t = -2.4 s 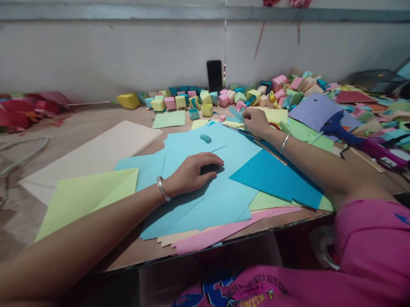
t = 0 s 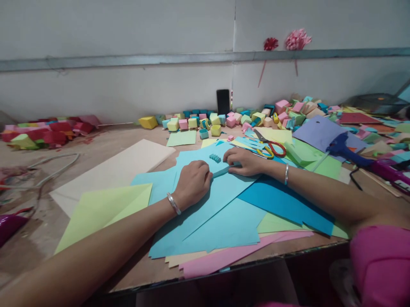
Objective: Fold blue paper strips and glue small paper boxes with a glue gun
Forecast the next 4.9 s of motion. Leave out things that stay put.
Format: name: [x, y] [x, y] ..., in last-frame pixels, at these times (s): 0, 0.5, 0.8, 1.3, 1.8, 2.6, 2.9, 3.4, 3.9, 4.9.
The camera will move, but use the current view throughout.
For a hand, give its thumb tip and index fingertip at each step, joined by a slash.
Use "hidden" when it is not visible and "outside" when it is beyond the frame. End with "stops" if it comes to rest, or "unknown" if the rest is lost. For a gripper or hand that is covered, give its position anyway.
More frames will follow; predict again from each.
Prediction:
light blue paper strip: [219, 171] [221, 168] [222, 166] [225, 161] [225, 162] [225, 163] [226, 164] [226, 165] [225, 171] [227, 170]
left hand: [211, 173]/[210, 176] [208, 172]/[211, 171] [208, 170]/[211, 170] [207, 167]/[210, 167] [207, 167]/[209, 167] [206, 167]/[209, 168] [207, 168]/[211, 169] [206, 167]/[211, 167] [205, 170]/[212, 171] [204, 175]/[218, 172]
right hand: [229, 171]/[232, 170] [230, 166]/[227, 161] [230, 162]/[228, 163] [230, 157]/[230, 159] [231, 156]/[231, 159] [230, 155]/[233, 160] [230, 156]/[231, 159] [231, 157]/[232, 160] [232, 162]/[237, 166] [232, 166]/[236, 169]

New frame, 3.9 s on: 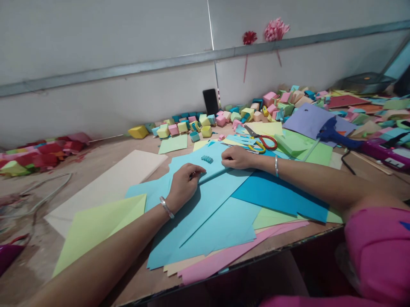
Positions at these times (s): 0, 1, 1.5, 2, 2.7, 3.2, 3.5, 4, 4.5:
left hand: [197, 174]/[205, 174] [197, 179]/[212, 173] [202, 177]/[215, 176] [203, 183]/[205, 188] [208, 186]/[211, 185] [205, 187]/[211, 185] [206, 185]/[211, 184] [206, 186]/[211, 184] [206, 177]/[204, 168]
right hand: [224, 162]/[230, 165] [225, 166]/[230, 168] [225, 166]/[229, 167] [226, 165]/[230, 167] [225, 165]/[229, 167] [223, 182]/[224, 184] [236, 180]/[239, 185] [231, 167]/[232, 171] [223, 164]/[220, 164]

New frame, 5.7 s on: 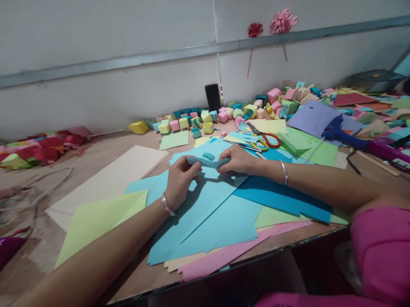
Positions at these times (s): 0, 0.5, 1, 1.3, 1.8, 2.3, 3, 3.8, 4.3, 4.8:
light blue paper strip: [208, 163] [208, 153] [209, 156] [212, 163] [215, 168] [215, 170] [215, 171] [215, 171] [216, 177] [216, 176]
left hand: [203, 164]/[200, 163] [197, 161]/[195, 160] [199, 164]/[197, 157] [205, 170]/[207, 163] [207, 173]/[214, 168] [209, 176]/[214, 164] [204, 173]/[209, 168] [207, 174]/[209, 172] [203, 175]/[208, 180] [199, 177]/[208, 179]
right hand: [219, 171]/[222, 173] [221, 148]/[225, 155] [222, 148]/[224, 151] [221, 154]/[221, 154] [221, 162]/[221, 164] [222, 165]/[217, 166] [222, 164]/[218, 167] [221, 170]/[221, 169] [227, 168]/[225, 174] [229, 168]/[225, 175]

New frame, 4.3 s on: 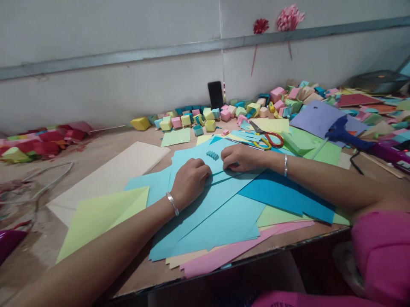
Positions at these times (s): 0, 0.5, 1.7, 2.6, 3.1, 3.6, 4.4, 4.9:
left hand: [204, 173]/[209, 178] [201, 175]/[210, 177] [204, 171]/[210, 172] [201, 175]/[209, 178] [203, 176]/[208, 178] [206, 175]/[217, 173] [194, 177]/[195, 185] [211, 176]/[214, 178]
right hand: [229, 166]/[227, 172] [231, 166]/[227, 173] [229, 165]/[230, 170] [230, 168]/[236, 168] [234, 168]/[234, 172] [241, 174]/[243, 183] [241, 176]/[242, 183] [233, 167]/[232, 171]

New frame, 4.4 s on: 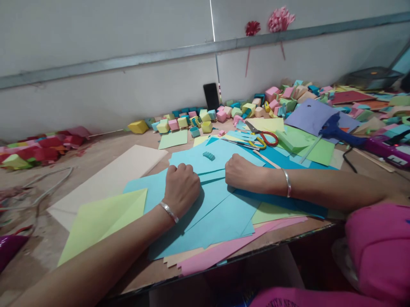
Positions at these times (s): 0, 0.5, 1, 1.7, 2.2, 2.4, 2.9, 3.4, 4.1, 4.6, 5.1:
light blue paper strip: [212, 176] [216, 174] [215, 174] [197, 163] [204, 158] [209, 161] [212, 172] [215, 175] stops
left hand: [191, 178]/[192, 186] [208, 177]/[211, 178] [205, 173]/[204, 163] [211, 168]/[209, 178] [209, 169]/[206, 178] [204, 167]/[203, 175] [203, 174]/[206, 174] [200, 176]/[207, 177] [199, 181]/[201, 186] [197, 182]/[201, 186] [208, 178]/[203, 181]
right hand: [236, 176]/[238, 183] [228, 167]/[228, 171] [229, 170]/[227, 169] [206, 174]/[215, 174] [217, 152]/[220, 152] [218, 162]/[221, 162] [221, 169]/[219, 169] [221, 167]/[226, 171] [222, 168]/[228, 173] [225, 170]/[229, 174] [223, 166]/[221, 166]

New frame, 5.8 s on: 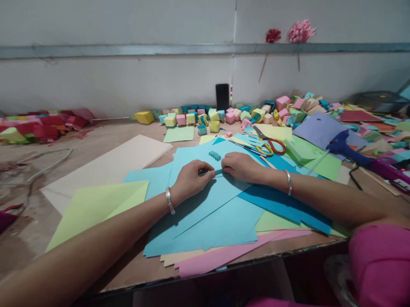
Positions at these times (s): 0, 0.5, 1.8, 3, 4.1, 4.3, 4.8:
light blue paper strip: [218, 172] [220, 171] [216, 170] [217, 167] [216, 168] [215, 169] [217, 163]
left hand: [212, 174]/[214, 174] [210, 174]/[212, 175] [216, 173]/[215, 172] [205, 164]/[209, 167] stops
right hand: [224, 168]/[226, 171] [232, 167]/[230, 169] [219, 170]/[218, 172] [228, 162]/[227, 167] [226, 165]/[227, 167] [221, 168]/[224, 168] [227, 158]/[224, 162]

